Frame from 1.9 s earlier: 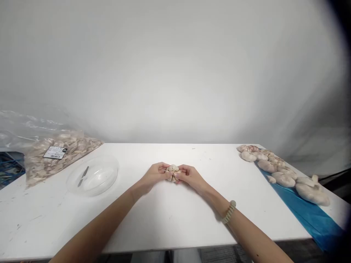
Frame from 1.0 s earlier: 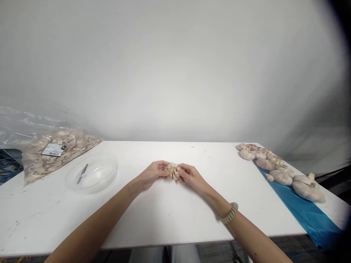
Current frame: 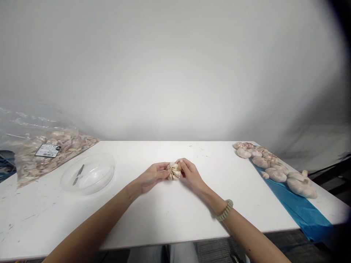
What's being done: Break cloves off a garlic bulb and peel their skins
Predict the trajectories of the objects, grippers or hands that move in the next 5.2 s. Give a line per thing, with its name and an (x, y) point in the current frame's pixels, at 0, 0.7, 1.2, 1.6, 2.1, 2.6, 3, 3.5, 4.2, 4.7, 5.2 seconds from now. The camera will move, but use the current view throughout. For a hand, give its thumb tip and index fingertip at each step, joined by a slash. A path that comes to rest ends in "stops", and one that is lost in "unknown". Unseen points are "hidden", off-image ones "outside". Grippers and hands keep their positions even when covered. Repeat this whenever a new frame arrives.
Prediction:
garlic bulb: (174, 171) (157, 165) (157, 163) (158, 162) stops
garlic clove: (179, 167) (179, 164) (175, 168) (175, 168) (174, 172) (174, 170) (175, 166) (177, 167) (175, 167) stops
left hand: (172, 172)/(177, 165) (159, 160)/(161, 165) (173, 168)/(177, 165) (172, 169)/(173, 170) (171, 170)/(173, 174) (170, 167)/(171, 173) (170, 168)/(171, 171) (174, 170)/(175, 167) (169, 169)/(175, 168) (170, 163)/(172, 164) (172, 167)/(170, 172)
right hand: (180, 160)/(176, 166) (180, 160)/(179, 162) (177, 164)/(176, 168) (178, 164)/(176, 169) (176, 168)/(175, 172) (178, 166)/(177, 171) (179, 163)/(178, 166) (177, 168)/(177, 164) stops

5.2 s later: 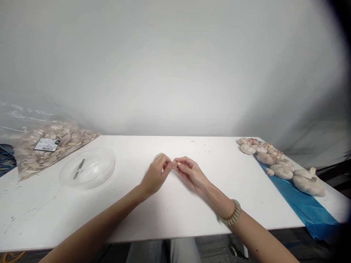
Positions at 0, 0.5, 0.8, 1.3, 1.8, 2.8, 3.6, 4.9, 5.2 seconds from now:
left hand: (173, 163)/(171, 168) (172, 160)/(171, 173) (168, 156)/(170, 167) (169, 156)/(170, 167) (165, 154)/(167, 159) (173, 164)/(176, 168) (174, 164)/(176, 170) (172, 166)/(176, 166) (171, 161)/(174, 162)
right hand: (179, 164)/(177, 161) (180, 162)/(178, 164) (178, 163)/(176, 157) (181, 159)/(177, 159) (177, 166)/(177, 161) (175, 170)/(175, 163) (176, 169)/(174, 162) (175, 169)/(172, 164) (178, 164)/(175, 160)

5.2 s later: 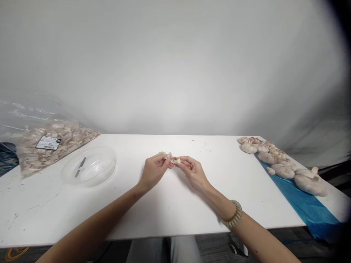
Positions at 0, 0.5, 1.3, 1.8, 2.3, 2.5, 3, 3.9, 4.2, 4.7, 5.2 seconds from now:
garlic clove: (177, 161) (184, 154) (178, 161) (176, 163) (175, 165) (174, 165) (176, 163) (175, 162) (175, 163) (178, 159) (181, 157)
piece of garlic skin: (169, 157) (168, 154) (178, 178) stops
left hand: (172, 159)/(174, 161) (165, 153)/(168, 157) (173, 163)/(174, 166) (174, 161)/(177, 165) (173, 164)/(174, 170) (173, 165)/(174, 170) (172, 162)/(175, 165) (172, 164)/(174, 167) (172, 163)/(173, 166) (170, 157)/(173, 160) (167, 155)/(170, 158)
right hand: (179, 163)/(176, 159) (186, 155)/(184, 153) (181, 159)/(175, 158) (179, 163)/(175, 161) (176, 166)/(174, 166) (175, 167)/(173, 167) (177, 167)/(176, 162) (176, 168)/(172, 163) (175, 168)/(172, 161) (179, 161)/(178, 156) (185, 157)/(184, 152)

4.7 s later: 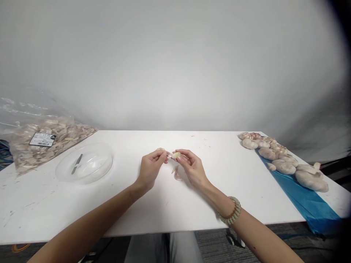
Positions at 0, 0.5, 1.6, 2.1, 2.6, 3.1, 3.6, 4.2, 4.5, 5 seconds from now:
garlic clove: (176, 156) (179, 153) (176, 159) (175, 161) stops
left hand: (168, 154)/(171, 156) (165, 152)/(168, 155) (170, 161)/(176, 159) (170, 162)/(176, 162) (170, 162)/(175, 164) (169, 162)/(174, 162) (171, 161)/(173, 155) (173, 162)/(173, 162) stops
right hand: (177, 158)/(177, 152) (184, 153)/(183, 148) (178, 159)/(176, 157) (178, 161)/(176, 159) (177, 164)/(177, 161) (176, 164)/(176, 160) (177, 161)/(177, 156) (177, 163)/(176, 157) (177, 163)/(174, 158) (177, 163)/(173, 158)

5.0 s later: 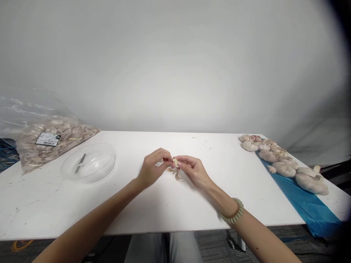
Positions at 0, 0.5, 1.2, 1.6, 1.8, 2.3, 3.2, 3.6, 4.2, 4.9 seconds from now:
garlic clove: (175, 162) (175, 162) (177, 160) (180, 157) (186, 155) (179, 158) (176, 158) (177, 156) (182, 153) (177, 159)
right hand: (179, 163)/(174, 159) (178, 163)/(173, 159) (180, 159)/(175, 157) (184, 155)/(181, 153) (188, 152)/(186, 151) (180, 158)/(181, 157) (178, 162)/(178, 160) (181, 157)/(179, 153) (186, 152)/(181, 153) (180, 160)/(174, 157)

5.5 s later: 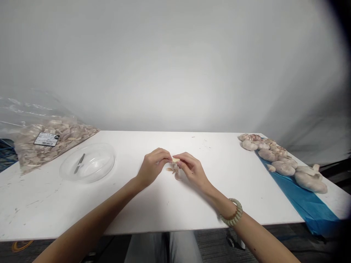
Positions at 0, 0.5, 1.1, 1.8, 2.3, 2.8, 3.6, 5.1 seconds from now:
left hand: (170, 158)/(173, 162) (170, 158)/(173, 159) (170, 161)/(173, 157) (173, 168)/(174, 165) (176, 162)/(179, 156) (176, 165)/(172, 159) (176, 163)/(175, 157) (175, 161)/(179, 163)

